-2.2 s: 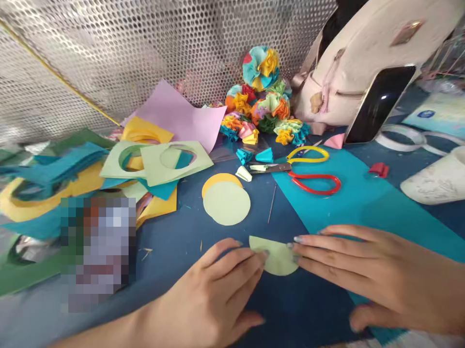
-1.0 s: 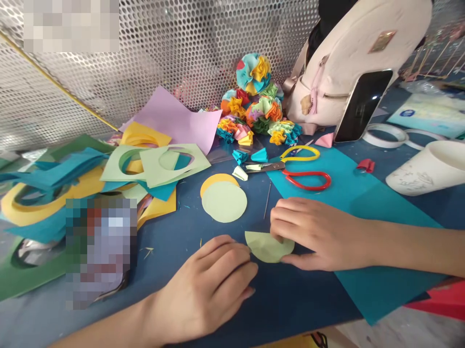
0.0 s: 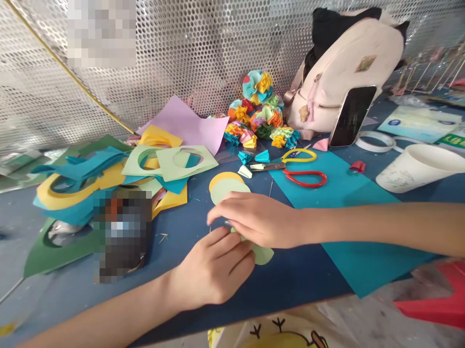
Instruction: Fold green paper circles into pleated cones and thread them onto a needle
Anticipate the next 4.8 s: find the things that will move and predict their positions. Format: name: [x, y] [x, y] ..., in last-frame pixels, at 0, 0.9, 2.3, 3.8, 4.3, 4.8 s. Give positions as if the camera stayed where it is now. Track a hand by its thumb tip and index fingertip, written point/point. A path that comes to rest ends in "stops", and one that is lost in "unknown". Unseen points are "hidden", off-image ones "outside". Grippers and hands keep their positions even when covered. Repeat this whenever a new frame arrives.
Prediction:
light green paper circle being folded: [258, 249] [251, 243] [250, 224] [251, 222] [257, 224] [258, 225]
left hand: [249, 255]/[251, 259] [242, 258]/[248, 258] [247, 256]/[264, 247] [252, 250]/[255, 236] [248, 248]/[259, 233] [261, 271]/[265, 233]
right hand: [232, 220]/[212, 227] [178, 219]/[168, 229] [260, 221]/[271, 223] [259, 216]/[256, 214] unknown

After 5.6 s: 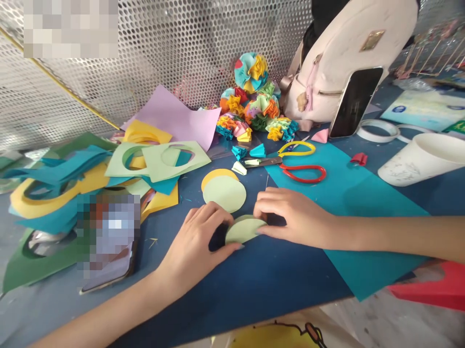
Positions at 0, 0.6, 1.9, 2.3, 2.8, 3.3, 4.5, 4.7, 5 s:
light green paper circle being folded: [245, 229] [237, 204] [248, 219] [249, 219] [242, 212] [244, 209] [245, 221] [245, 216] [244, 214]
left hand: [234, 237]/[230, 223] [238, 209]/[236, 193] [244, 223]/[250, 237] [248, 220]/[246, 227] [238, 208]/[236, 209] [237, 212]/[229, 205] [241, 213]/[245, 215] [242, 216]/[243, 213] [239, 212]/[243, 206]
right hand: [257, 229]/[264, 223] [245, 225]/[249, 205] [248, 220]/[246, 208] [249, 208]/[265, 217] [247, 219]/[248, 198] [253, 208]/[247, 212] [245, 223]/[258, 224] [246, 219]/[263, 222] [247, 213]/[262, 219]

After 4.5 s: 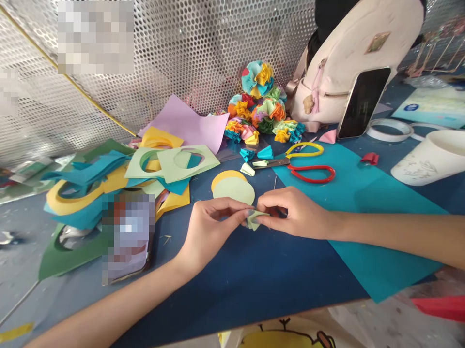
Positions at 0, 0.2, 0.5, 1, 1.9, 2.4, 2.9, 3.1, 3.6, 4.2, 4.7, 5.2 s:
light green paper circle being folded: [255, 218] [255, 213] [254, 212] [257, 215] [260, 213] [260, 222] [269, 237] [259, 227] [264, 230] [249, 215] [250, 214] [253, 220]
long thin needle: [275, 183] [275, 183] [275, 183] [275, 183] [275, 183] [275, 183] [275, 183] [275, 183] [275, 183] [269, 193] [264, 213] [257, 211]
left hand: [251, 210]/[255, 212] [252, 213]/[253, 210] [249, 209]/[252, 203] [253, 215]/[250, 204] [262, 226]/[254, 223] [257, 229]/[254, 235] [261, 230]/[255, 242] [255, 220]/[249, 236] [251, 226]/[259, 230] [243, 221]/[247, 210] [245, 217]/[253, 209] [244, 216]/[251, 219]
right hand: [255, 220]/[268, 222] [255, 216]/[272, 219] [256, 211]/[272, 217] [255, 215]/[271, 220] [258, 219]/[282, 215] [260, 225]/[270, 230] [265, 224]/[289, 229] [261, 221]/[274, 227] [262, 211]/[264, 218] [272, 183]/[275, 186] [270, 202]/[270, 204] [267, 206]/[264, 205]

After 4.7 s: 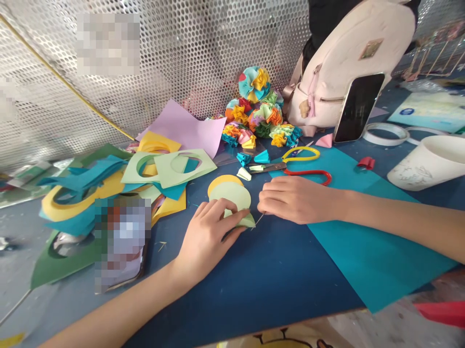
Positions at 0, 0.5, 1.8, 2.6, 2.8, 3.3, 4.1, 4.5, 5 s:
light green paper circle being folded: [246, 220] [248, 227] [248, 230] [252, 231] [252, 231] [252, 231] [250, 230] [250, 228] [245, 223]
long thin needle: [257, 221] [250, 219] [252, 215] hidden hidden hidden [259, 232] [257, 233] [250, 228]
left hand: [240, 224]/[249, 215] [239, 222]/[246, 225] [241, 221]/[244, 231] [248, 233]/[243, 238] [251, 233]/[244, 236] [245, 233]/[248, 238] [244, 236]/[246, 239] [247, 235]/[247, 236] [239, 224]/[241, 220]
right hand: [265, 208]/[266, 210] [262, 212]/[259, 211] [254, 215]/[255, 216] [250, 229]/[254, 229] [250, 228]/[253, 231] [253, 227]/[254, 230] [257, 233]/[258, 234] [259, 231]/[264, 233] [260, 220]/[255, 224]

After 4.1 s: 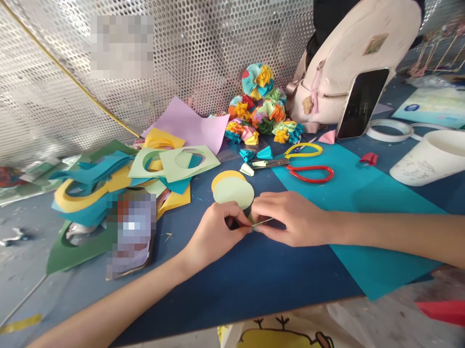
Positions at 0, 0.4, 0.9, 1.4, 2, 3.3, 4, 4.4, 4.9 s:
light green paper circle being folded: [253, 222] [252, 220] [248, 215] [253, 215] [258, 226] [259, 238] [264, 234] stops
long thin needle: [262, 222] [260, 223] [253, 218] [258, 205] hidden hidden hidden hidden hidden
left hand: [247, 227]/[249, 231] [249, 227]/[249, 227] [242, 216]/[244, 212] [244, 212]/[249, 216] [250, 219]/[257, 227] [247, 223]/[253, 231] [250, 227]/[257, 230] [255, 227]/[254, 233] [252, 224]/[254, 233]
right hand: [260, 224]/[261, 225] [261, 223]/[267, 225] [262, 212]/[258, 216] [262, 204]/[256, 203] [257, 212]/[256, 214] [255, 221]/[262, 217] stops

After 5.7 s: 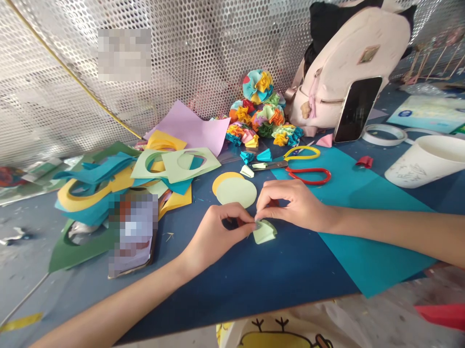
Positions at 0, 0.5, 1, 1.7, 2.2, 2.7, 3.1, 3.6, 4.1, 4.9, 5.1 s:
light green paper circle being folded: [264, 232] [260, 236] [257, 237] [254, 232] [257, 226] [255, 227] [256, 227] [255, 221] [243, 207] [259, 221] [259, 222]
long thin needle: [251, 226] [252, 223] [258, 219] hidden hidden [258, 218] [256, 220] [258, 218] hidden hidden hidden
left hand: [255, 225]/[254, 232] [248, 222]/[251, 232] [249, 227]/[243, 232] [249, 223]/[247, 228] [251, 219]/[250, 224] [248, 226]/[247, 231] [246, 222]/[251, 226] [249, 220]/[249, 222] [242, 207]/[241, 200] [246, 215]/[254, 228] [250, 214]/[254, 228]
right hand: [255, 219]/[263, 217] [255, 219]/[263, 217] [253, 226]/[257, 224] [254, 221]/[258, 222] [254, 214]/[259, 219] [255, 223]/[259, 224] [255, 218]/[258, 221] [258, 215]/[261, 221] [260, 207]/[262, 207] [258, 206]/[254, 209] [257, 208]/[255, 212]

